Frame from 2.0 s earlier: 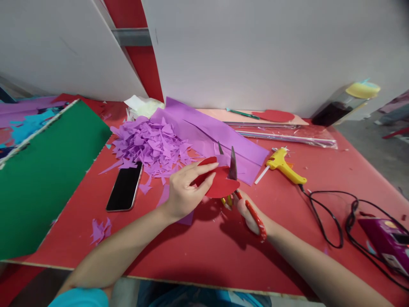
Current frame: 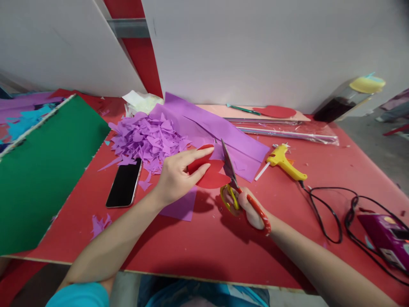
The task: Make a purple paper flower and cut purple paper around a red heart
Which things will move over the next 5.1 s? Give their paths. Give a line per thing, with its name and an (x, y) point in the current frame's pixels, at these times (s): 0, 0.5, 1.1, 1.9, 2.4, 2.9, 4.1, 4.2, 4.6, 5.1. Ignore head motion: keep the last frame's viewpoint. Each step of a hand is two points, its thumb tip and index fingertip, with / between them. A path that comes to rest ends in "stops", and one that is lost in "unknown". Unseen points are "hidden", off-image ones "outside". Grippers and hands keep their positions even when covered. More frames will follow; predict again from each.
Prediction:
red and yellow scissors: (235, 184) (233, 184) (231, 178) (226, 185) (228, 186) (228, 186) (227, 190) (227, 190) (226, 191) (225, 193)
red paper heart with purple backing: (208, 169) (201, 167) (195, 165) (193, 163) (198, 170) (199, 170) (194, 173) (193, 174) (193, 177) (193, 180)
left hand: (207, 164)/(213, 150) (201, 162)/(210, 150) (197, 161)/(203, 147) (195, 158)/(200, 142) (199, 163)/(209, 150) (200, 164)/(212, 151) (197, 167)/(208, 146) (195, 168)/(207, 147) (197, 171)/(210, 152) (197, 174)/(209, 154)
right hand: (241, 194)/(237, 208) (236, 191)/(238, 207) (228, 185)/(228, 201) (239, 197)/(214, 203) (240, 198)/(215, 201) (246, 198)/(216, 206) (246, 199)/(226, 212) unknown

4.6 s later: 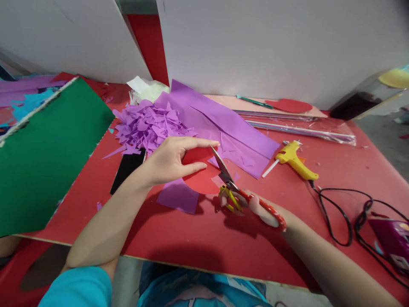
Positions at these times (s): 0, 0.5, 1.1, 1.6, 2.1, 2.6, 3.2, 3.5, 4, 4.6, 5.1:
red and yellow scissors: (234, 186) (232, 188) (231, 190) (232, 192) (232, 192) (232, 193) (231, 193) (231, 193) (242, 171) (253, 169) (246, 175)
red paper heart with purple backing: (200, 170) (200, 172) (199, 175) (200, 178) (202, 179) (202, 180) (201, 179) (201, 178) (193, 148) (223, 194) (225, 199)
left hand: (205, 164)/(220, 144) (204, 166)/(219, 147) (203, 167)/(217, 149) (202, 170)/(219, 153) (204, 172)/(222, 155) (204, 173)/(221, 156) (204, 172)/(219, 157) (204, 172)/(218, 156) (196, 144)/(197, 122) (224, 190)/(233, 172) (222, 191)/(221, 188)

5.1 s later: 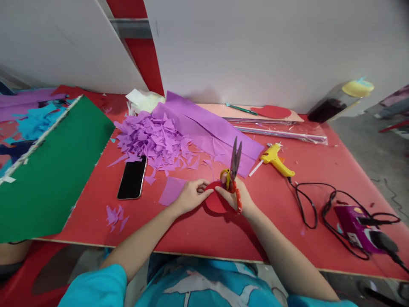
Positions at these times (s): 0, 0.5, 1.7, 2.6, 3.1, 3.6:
red and yellow scissors: (233, 176) (235, 173) (226, 181) (226, 183) (228, 192) (229, 188)
red paper heart with purple backing: (217, 197) (212, 188) (189, 171) (200, 182) (205, 186) (210, 177)
left hand: (214, 190)/(214, 188) (209, 180)/(205, 178) (188, 167)/(186, 164) (194, 171)/(191, 170) (197, 176)/(192, 174) (201, 166)/(195, 165)
right hand: (216, 187)/(223, 185) (225, 178)/(228, 176) (223, 190)/(225, 179) (225, 192)/(222, 179) (227, 202)/(221, 195) (234, 191)/(215, 203)

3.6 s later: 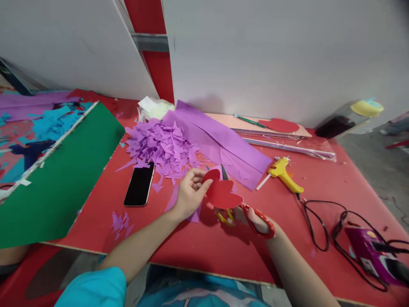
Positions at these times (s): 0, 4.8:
red paper heart with purple backing: (221, 191) (231, 185)
left hand: (213, 179)/(206, 177) (222, 172)/(219, 171)

